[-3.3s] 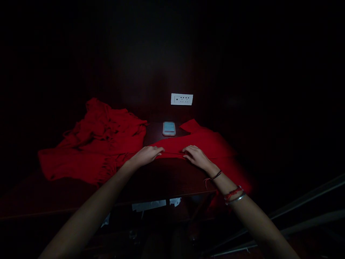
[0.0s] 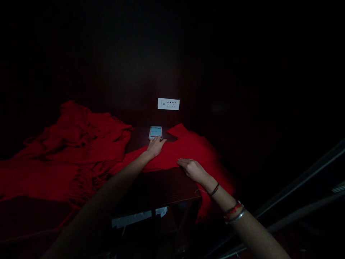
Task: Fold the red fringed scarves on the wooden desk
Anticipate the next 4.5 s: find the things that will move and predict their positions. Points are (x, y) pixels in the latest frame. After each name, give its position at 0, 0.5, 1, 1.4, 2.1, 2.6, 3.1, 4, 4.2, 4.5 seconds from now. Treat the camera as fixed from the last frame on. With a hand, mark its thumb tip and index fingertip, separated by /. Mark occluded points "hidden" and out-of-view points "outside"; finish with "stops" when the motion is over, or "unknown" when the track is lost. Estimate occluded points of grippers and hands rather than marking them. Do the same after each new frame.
red fringed scarf: (166, 157) (168, 156) (169, 157) (170, 156) (150, 160) (135, 161) (121, 140) (144, 155) (144, 156) (144, 153)
left hand: (163, 144)/(167, 141) (160, 166)/(165, 154) (164, 158)/(164, 149) (165, 158)/(165, 148) (144, 154)/(145, 145) (83, 156)/(84, 147) (5, 108)/(8, 105) (136, 143)/(136, 143) (138, 143)/(140, 144) (131, 142)/(131, 141)
right hand: (182, 167)/(175, 163) (181, 167)/(179, 158) (183, 150)/(183, 143) (190, 143)/(192, 137) (160, 146)/(161, 140) (152, 151)/(154, 145) (163, 144)/(161, 142) (158, 141)/(157, 136) (156, 142)/(152, 138) (158, 138)/(157, 140)

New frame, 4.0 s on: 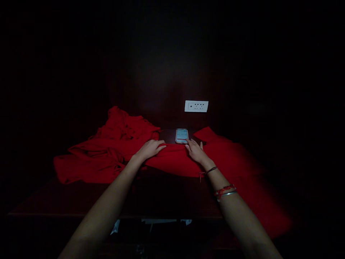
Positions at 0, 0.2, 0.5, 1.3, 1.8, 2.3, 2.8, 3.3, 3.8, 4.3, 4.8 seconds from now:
left hand: (165, 145)/(165, 146) (167, 146)/(168, 147) (160, 144)/(160, 143) (167, 169)/(172, 157) (162, 161)/(170, 160) (167, 156)/(169, 154) (169, 156)/(169, 153) (171, 157)/(170, 155) (166, 154)/(167, 154) (162, 154)/(162, 156) (162, 153)/(164, 152)
right hand: (186, 145)/(184, 140) (184, 146)/(180, 141) (186, 142)/(185, 144) (178, 157)/(179, 150) (180, 154)/(180, 149) (183, 162)/(180, 154) (184, 160)/(180, 152) (185, 154)/(183, 154) (183, 153)/(183, 156) (176, 155)/(176, 156) (172, 157)/(172, 152)

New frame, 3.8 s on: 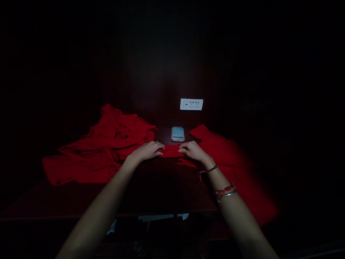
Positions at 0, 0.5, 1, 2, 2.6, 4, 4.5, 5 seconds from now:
red fringed scarf: (171, 151) (166, 152) (165, 152) (166, 149) (161, 149) (160, 151) (155, 148) (153, 150)
left hand: (162, 152)/(163, 152) (159, 152)/(158, 155) (158, 151)/(161, 150) (157, 152)/(160, 146) (152, 143)/(151, 144) (150, 153)/(151, 150) (136, 149)/(138, 149) (131, 144)/(134, 143)
right hand: (179, 151)/(180, 153) (172, 153)/(172, 154) (168, 155)/(168, 150) (175, 146)/(174, 144) (170, 150)/(168, 145) (170, 149)/(170, 150) (171, 146)/(171, 146) (171, 149)/(171, 150)

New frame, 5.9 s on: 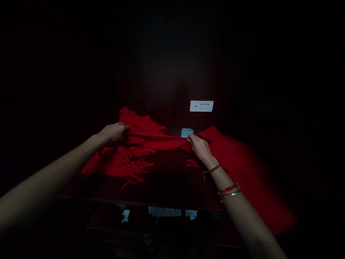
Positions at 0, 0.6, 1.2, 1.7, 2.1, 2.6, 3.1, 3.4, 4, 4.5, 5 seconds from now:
red fringed scarf: (161, 143) (156, 143) (164, 113) (165, 161) (176, 164) (181, 160) (184, 161) stops
left hand: (125, 134)/(127, 132) (121, 145)/(121, 143) (125, 100)/(124, 99) unknown
right hand: (188, 140)/(188, 140) (191, 136)/(191, 136) (197, 135)/(194, 133) (191, 172)/(187, 171) (191, 179)/(181, 169) (194, 182)/(191, 167) (216, 163)/(219, 154) (217, 155)/(221, 147) (209, 155)/(212, 144) unknown

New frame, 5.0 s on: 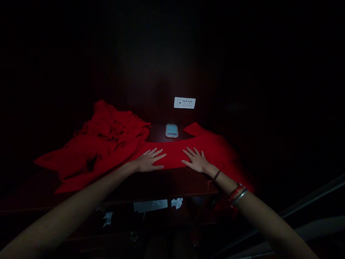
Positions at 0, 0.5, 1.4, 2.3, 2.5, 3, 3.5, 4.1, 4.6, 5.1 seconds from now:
left hand: (163, 168)/(166, 155) (166, 155)/(166, 147) (159, 158)/(163, 151) (161, 156)/(163, 154) (161, 156)/(163, 155) (162, 156)/(164, 154) (162, 163)/(161, 163) (166, 158)/(169, 158) (172, 152)/(175, 146) (171, 151)/(174, 145)

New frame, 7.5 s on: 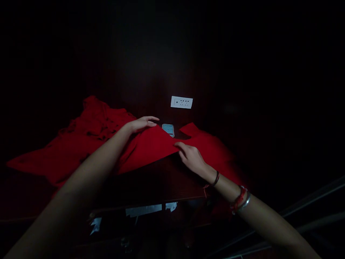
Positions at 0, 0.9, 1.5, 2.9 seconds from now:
red fringed scarf: (154, 147) (165, 154) (161, 156) (144, 146)
left hand: (157, 126)/(160, 120) (215, 133)/(217, 129) (196, 138)/(198, 132) (77, 135)/(76, 134)
right hand: (181, 151)/(174, 145) (235, 153)/(232, 151) (232, 156)/(228, 153) (191, 130)/(188, 131)

